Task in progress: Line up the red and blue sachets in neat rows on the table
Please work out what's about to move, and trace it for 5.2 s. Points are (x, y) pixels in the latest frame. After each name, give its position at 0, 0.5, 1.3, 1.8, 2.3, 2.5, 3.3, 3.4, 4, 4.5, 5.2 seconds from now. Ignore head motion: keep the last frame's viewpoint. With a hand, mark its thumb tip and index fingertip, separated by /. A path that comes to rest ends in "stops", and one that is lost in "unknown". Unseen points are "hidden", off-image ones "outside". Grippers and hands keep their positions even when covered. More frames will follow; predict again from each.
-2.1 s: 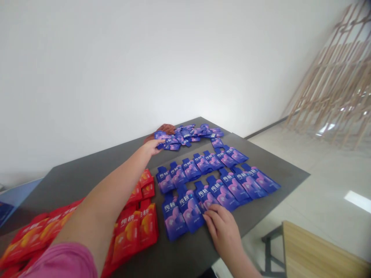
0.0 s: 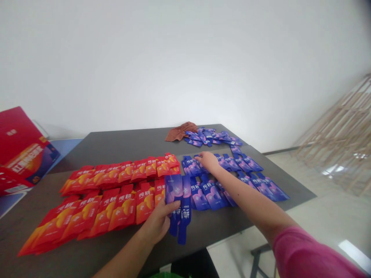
blue sachet: (185, 207) (198, 209) (218, 196) (204, 164) stops
blue sachet: (174, 201) (179, 203) (178, 201) (176, 199) (191, 219) (204, 198) (212, 162) stops
left hand: (183, 203)/(185, 193) (190, 204)/(194, 202) (187, 205)/(188, 199) (185, 201)/(185, 197) (199, 232)/(198, 225) (195, 220)/(201, 216) (195, 213)/(199, 209) (196, 214)/(200, 209) (188, 205)/(194, 202) (177, 194)/(183, 192) (176, 192)/(181, 189)
right hand: (194, 157)/(197, 158) (194, 193)/(189, 188) (224, 185)/(221, 182) (207, 163)/(208, 164) (198, 203)/(191, 198) (211, 187)/(212, 188) (216, 163)/(217, 170) (217, 164)/(221, 171) (208, 145)/(209, 139) (191, 143)/(192, 140) (191, 132)/(191, 128)

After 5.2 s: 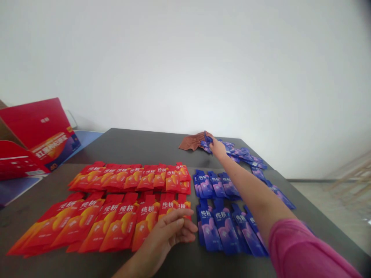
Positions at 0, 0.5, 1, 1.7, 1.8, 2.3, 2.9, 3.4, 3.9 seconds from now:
blue sachet: (208, 143) (211, 206) (264, 227) (242, 186) (240, 183) (241, 185) stops
blue sachet: (206, 144) (196, 219) (196, 224) (191, 222) (191, 223) (197, 231) (209, 244) (281, 182) (259, 189)
left hand: (185, 221)/(191, 216) (200, 226)/(201, 208) (206, 235)/(203, 223) (199, 231)/(197, 219) (200, 232)/(198, 220) (206, 244)/(205, 230) (212, 260)/(212, 252) (199, 241)/(205, 233) (201, 244)/(208, 239)
right hand: (209, 144)/(209, 139) (214, 202)/(205, 194) (274, 232)/(259, 220) unknown

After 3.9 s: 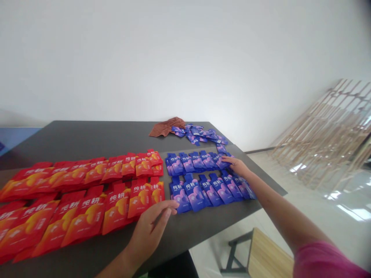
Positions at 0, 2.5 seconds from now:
right hand: (232, 166)/(221, 161) (223, 132)/(225, 130)

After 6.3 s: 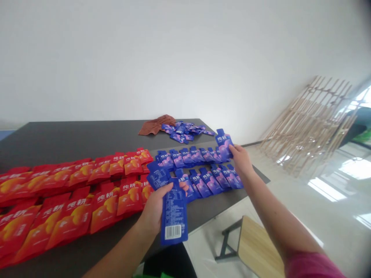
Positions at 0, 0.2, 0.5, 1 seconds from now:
blue sachet: (224, 145) (221, 151) (221, 154) (220, 155)
right hand: (228, 145)/(223, 150) (222, 147)/(223, 147) (220, 151)/(221, 152) (188, 198)/(186, 199)

